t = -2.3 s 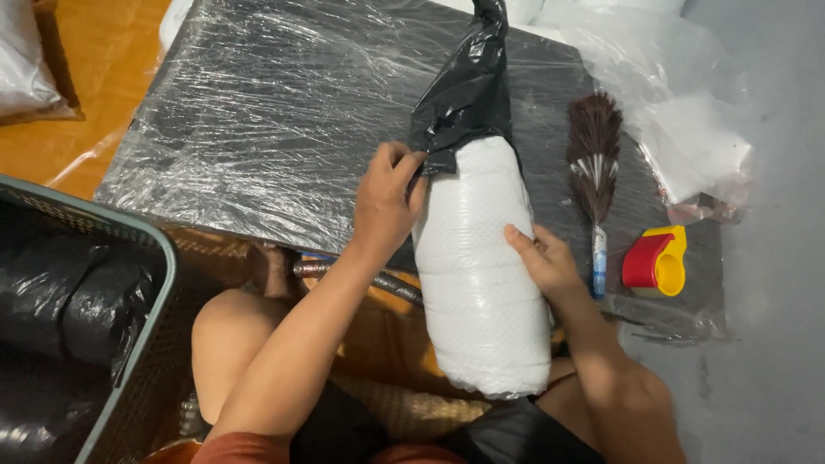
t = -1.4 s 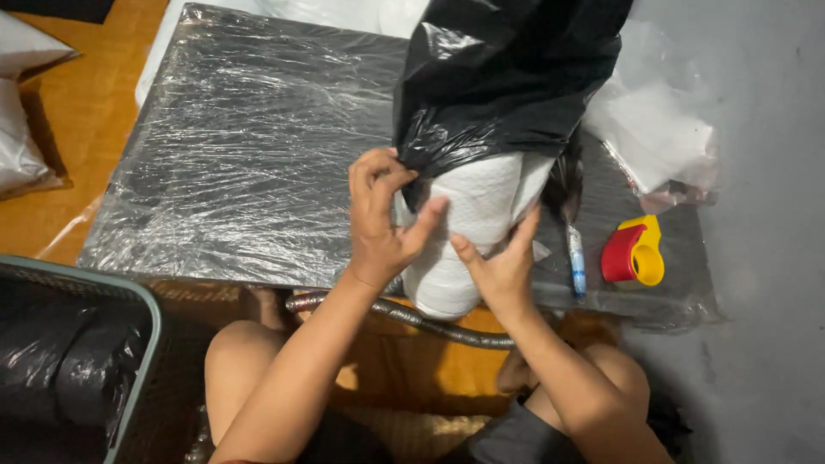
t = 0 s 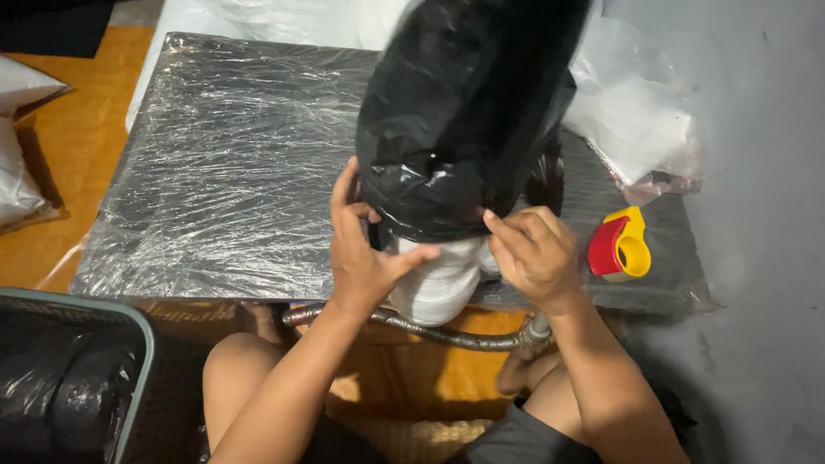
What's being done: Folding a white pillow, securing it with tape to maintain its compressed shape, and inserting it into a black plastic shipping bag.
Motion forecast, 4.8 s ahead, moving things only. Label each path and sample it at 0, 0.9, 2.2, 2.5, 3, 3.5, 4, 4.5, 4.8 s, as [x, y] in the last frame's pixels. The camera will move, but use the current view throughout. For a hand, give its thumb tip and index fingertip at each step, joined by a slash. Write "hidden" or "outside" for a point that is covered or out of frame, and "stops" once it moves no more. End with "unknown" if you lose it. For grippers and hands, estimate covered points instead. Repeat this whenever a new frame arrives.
folded white pillow: [441, 277] [443, 293] [434, 311] [432, 314] [432, 313] [436, 296] [445, 257] stops
black plastic shipping bag: [467, 116] [485, 133] [474, 147] [470, 160] [462, 174] [446, 153] [417, 160] [411, 156] [408, 154]
left hand: [442, 254]/[373, 221] [445, 251]/[366, 172] [446, 274]/[365, 176] [432, 280]/[371, 187] [424, 280]/[377, 197] [406, 233]/[383, 205] [381, 204]/[364, 216] [406, 227]/[404, 197] [423, 229]/[416, 213]
right hand: [498, 224]/[485, 219] [537, 192]/[522, 159] [554, 199]/[533, 185] [533, 226]/[516, 202] [500, 234]/[485, 225] [499, 216]/[496, 215] [507, 233]/[495, 221] [489, 245]/[500, 209] [484, 241]/[486, 225]

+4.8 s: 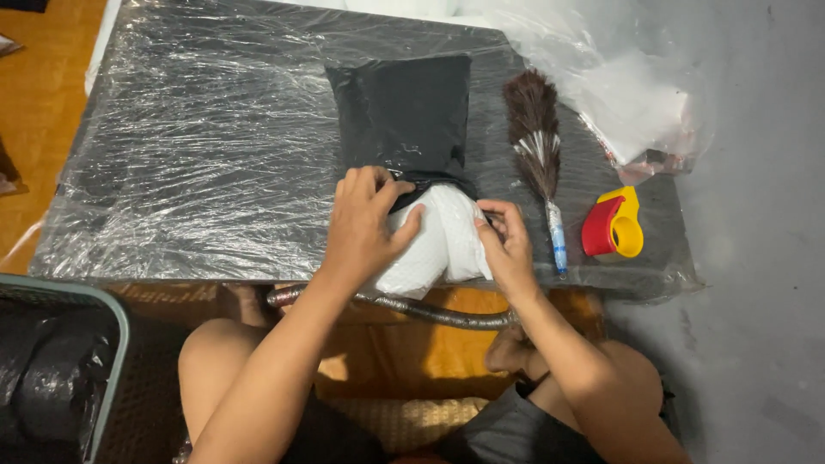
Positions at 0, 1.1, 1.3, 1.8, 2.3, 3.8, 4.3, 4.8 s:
folded white pillow: [434, 238] [437, 245] [436, 243] [425, 248] [432, 258] [398, 253] [406, 254] [416, 253]
black plastic shipping bag: [402, 126] [400, 130] [400, 128] [394, 129] [392, 133] [400, 142] [408, 143] [415, 144]
left hand: [417, 208]/[411, 190] [424, 212]/[417, 201] [415, 209]/[417, 198] [407, 209]/[399, 192] [435, 219]/[429, 219] unknown
right hand: [479, 220]/[482, 204] [471, 215]/[474, 210] [469, 214]/[472, 207] [458, 215]/[461, 204] [453, 223]/[461, 198] [472, 217]/[469, 204] [488, 221]/[481, 211] [500, 224]/[480, 207]

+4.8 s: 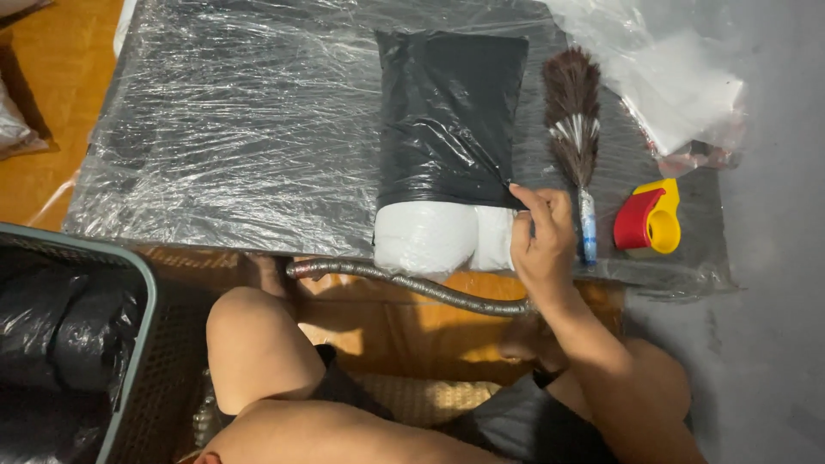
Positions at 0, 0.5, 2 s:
folded white pillow: [441, 235] [454, 233] [482, 215]
black plastic shipping bag: [449, 120] [455, 118] [477, 96]
left hand: outside [428, 187]/[389, 165] [474, 229]/[424, 170]
right hand: [531, 209]/[512, 190] [533, 206]/[519, 192] [531, 220]/[544, 178]

